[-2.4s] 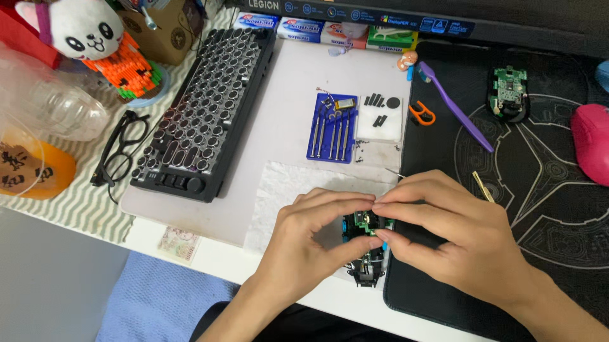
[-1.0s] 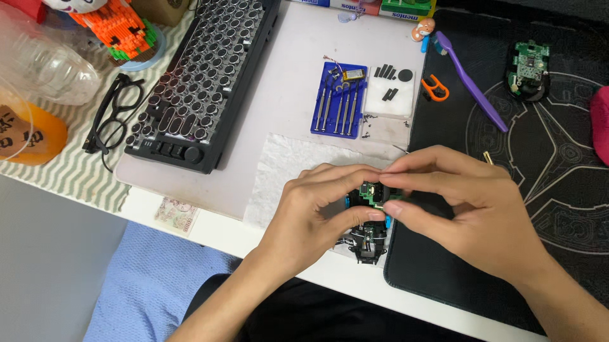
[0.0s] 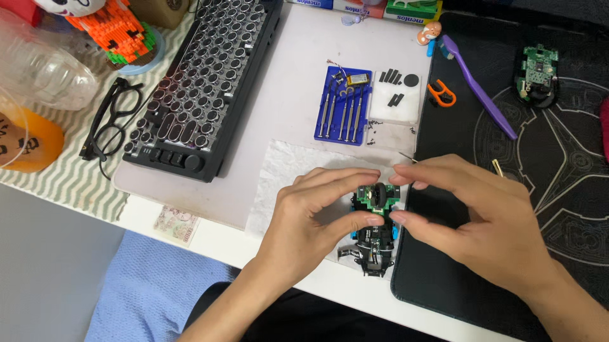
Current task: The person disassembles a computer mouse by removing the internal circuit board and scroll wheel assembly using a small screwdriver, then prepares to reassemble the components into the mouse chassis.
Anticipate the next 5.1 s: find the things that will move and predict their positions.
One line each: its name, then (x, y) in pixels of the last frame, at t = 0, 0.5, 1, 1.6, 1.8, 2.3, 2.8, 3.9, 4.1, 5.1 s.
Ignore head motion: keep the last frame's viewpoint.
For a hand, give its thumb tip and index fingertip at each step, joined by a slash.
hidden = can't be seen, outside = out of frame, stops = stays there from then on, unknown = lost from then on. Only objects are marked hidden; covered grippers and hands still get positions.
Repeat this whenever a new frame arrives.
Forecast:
small green circuit board with scroll wheel: (378, 198) (361, 182) (312, 159) (315, 158) (319, 159) (317, 160) (314, 162) (340, 171) (370, 185) (352, 209)
black mouse chassis with blue side buttons: (374, 239) (374, 239) (374, 239) (374, 239) (374, 237) (406, 219) (457, 204) (500, 290) (480, 269) (427, 233)
left hand: (381, 222)/(378, 182) (364, 209)/(360, 168) (320, 180)/(309, 152) (326, 178)/(312, 149) (329, 179)/(315, 150) (327, 179)/(314, 153) (323, 181)/(310, 154) (348, 192)/(340, 162) (375, 207)/(369, 177) (361, 229)/(350, 200)
right hand: (395, 215)/(398, 176) (441, 170)/(441, 143) (434, 170)/(427, 161) (376, 279)/(371, 186) (375, 271)/(367, 188) (423, 199)/(399, 154) (444, 212)/(436, 152) outside/(516, 274) (499, 325)/(509, 269) (440, 281)/(462, 236)

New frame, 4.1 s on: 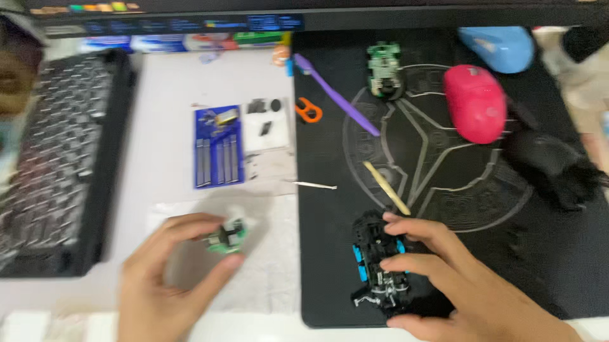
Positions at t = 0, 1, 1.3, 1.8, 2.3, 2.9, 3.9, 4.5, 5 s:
small green circuit board with scroll wheel: (226, 237) (219, 265) (220, 263) (220, 265) (220, 267) (221, 268) (150, 257) (179, 294) (170, 310)
black mouse chassis with blue side buttons: (382, 263) (314, 245) (309, 245) (311, 245) (312, 243) (313, 240) (368, 241) (347, 259) (346, 255)
left hand: (239, 256)/(222, 229) (231, 283)/(214, 256) (232, 279)/(217, 255) (232, 281)/(216, 259) (234, 283)/(215, 259) (235, 284)/(215, 260) (166, 276)/(142, 252) (193, 312)/(175, 290) (187, 328)/(165, 305)
right hand: (394, 321)/(383, 268) (337, 297)/(334, 252) (336, 297)/(346, 258) (337, 299)/(350, 258) (341, 299)/(344, 240) (342, 297)/(349, 242) (394, 296)/(376, 230) (335, 330)/(336, 320) (385, 309)/(376, 311)

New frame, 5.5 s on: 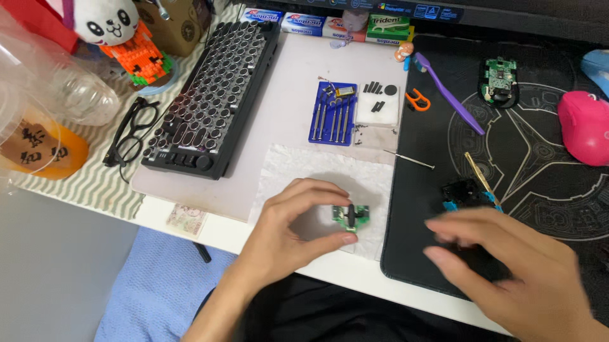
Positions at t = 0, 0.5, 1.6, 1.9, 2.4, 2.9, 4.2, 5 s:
small green circuit board with scroll wheel: (351, 216) (376, 209) (357, 187) (353, 183) (354, 182) (360, 189) stops
small silver screwdriver: (409, 159) (409, 159) (409, 159) (410, 158) (416, 150) (392, 171) (396, 174) (398, 175)
left hand: (355, 239)/(350, 206) (376, 230)/(376, 193) (358, 200)/(357, 178) (355, 196)/(352, 175) (356, 195)/(356, 172) (361, 201)/(361, 173) (364, 204)/(367, 176) (365, 203)/(368, 176)
right hand: (430, 251)/(430, 229) (389, 223)/(385, 197) (418, 171)/(416, 153) (426, 167)/(425, 166) (425, 140)/(420, 148) (394, 160)/(388, 160) (398, 159)/(399, 165) (400, 161)/(400, 168)

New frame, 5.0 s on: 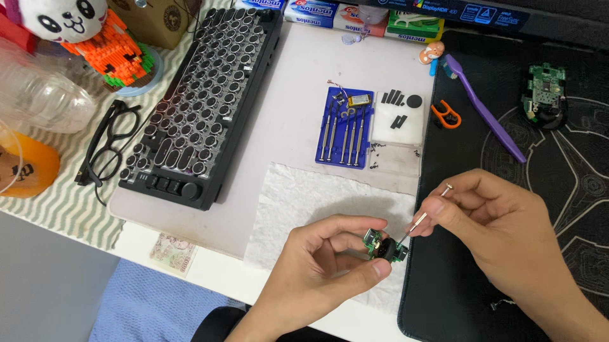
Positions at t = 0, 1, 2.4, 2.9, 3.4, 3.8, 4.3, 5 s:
small green circuit board with scroll wheel: (385, 247) (385, 248) (387, 250) (387, 258) (389, 259) stops
small silver screwdriver: (423, 217) (431, 217) (434, 221) (436, 229) (435, 232) (434, 236) stops
left hand: (388, 267)/(391, 226) (388, 271)/(389, 230) (388, 272)/(387, 236) (394, 282)/(388, 243) (399, 278)/(401, 247) (401, 281)/(403, 246) stops
right hand: (427, 202)/(427, 209) (436, 206)/(437, 208) (433, 212)/(438, 215) (431, 216)/(444, 217) (431, 219)/(444, 223) (429, 224)/(445, 230) stops

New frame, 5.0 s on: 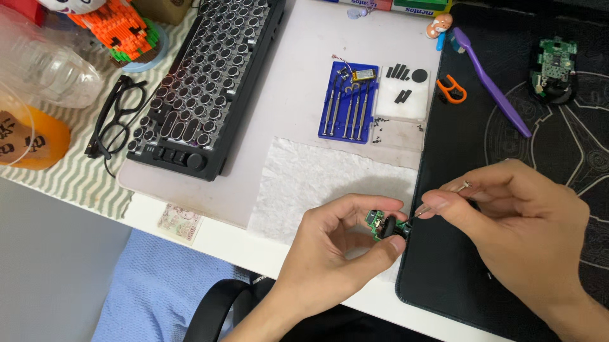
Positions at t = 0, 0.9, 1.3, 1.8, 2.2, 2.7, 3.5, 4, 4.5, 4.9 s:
small green circuit board with scroll wheel: (388, 226) (389, 227) (389, 229) (388, 229) (383, 222) (383, 221) (367, 225) (367, 225) (365, 225) (371, 218)
small silver screwdriver: (437, 203) (439, 204) (440, 203) (441, 204) (449, 195) (442, 195) (434, 201) (438, 202) (437, 205) (447, 199)
left hand: (401, 240)/(406, 209) (400, 241)/(405, 212) (401, 242)/(407, 214) (402, 242)/(408, 213) (401, 233)/(403, 210) (400, 231)/(399, 214) (392, 221)/(393, 217) (392, 223)/(396, 217) (392, 224)/(395, 218) (393, 222)/(395, 196)
right hand: (430, 191)/(445, 195) (429, 188)/(449, 197) (429, 186)/(450, 197) (434, 185)/(450, 194) (455, 179)/(459, 188) (445, 182)/(453, 189) (438, 191)/(442, 196) (444, 191)/(449, 196) (437, 194)/(445, 194) (451, 188)/(458, 191)

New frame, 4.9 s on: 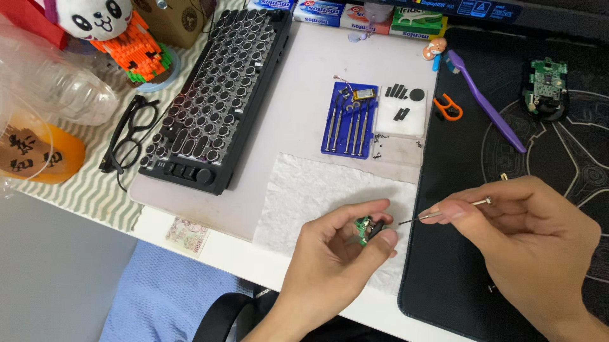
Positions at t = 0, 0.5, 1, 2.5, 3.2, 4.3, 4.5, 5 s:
small green circuit board with scroll wheel: (372, 230) (381, 227) (381, 228) (402, 225) (539, 224) (549, 205) (541, 204) (515, 204)
black mouse chassis with blue side buttons: hidden hidden hidden hidden (572, 265) (558, 253) (547, 252) (517, 248)
small silver screwdriver: (444, 212) (434, 214) (433, 216) (430, 199) stops
left hand: (393, 234)/(395, 209) (390, 242)/(390, 199) (392, 242)/(390, 200) (410, 241)/(410, 203) (542, 262)/(487, 173) (520, 247)/(512, 169) (511, 248)/(512, 165) (502, 237)/(486, 222)
right hand: (447, 201)/(454, 204) (436, 202)/(443, 203) (433, 205)/(440, 206) (449, 218)/(440, 186) (572, 240)/(565, 217) (584, 212)/(563, 192) (570, 212)/(556, 191) (541, 213)/(535, 196)

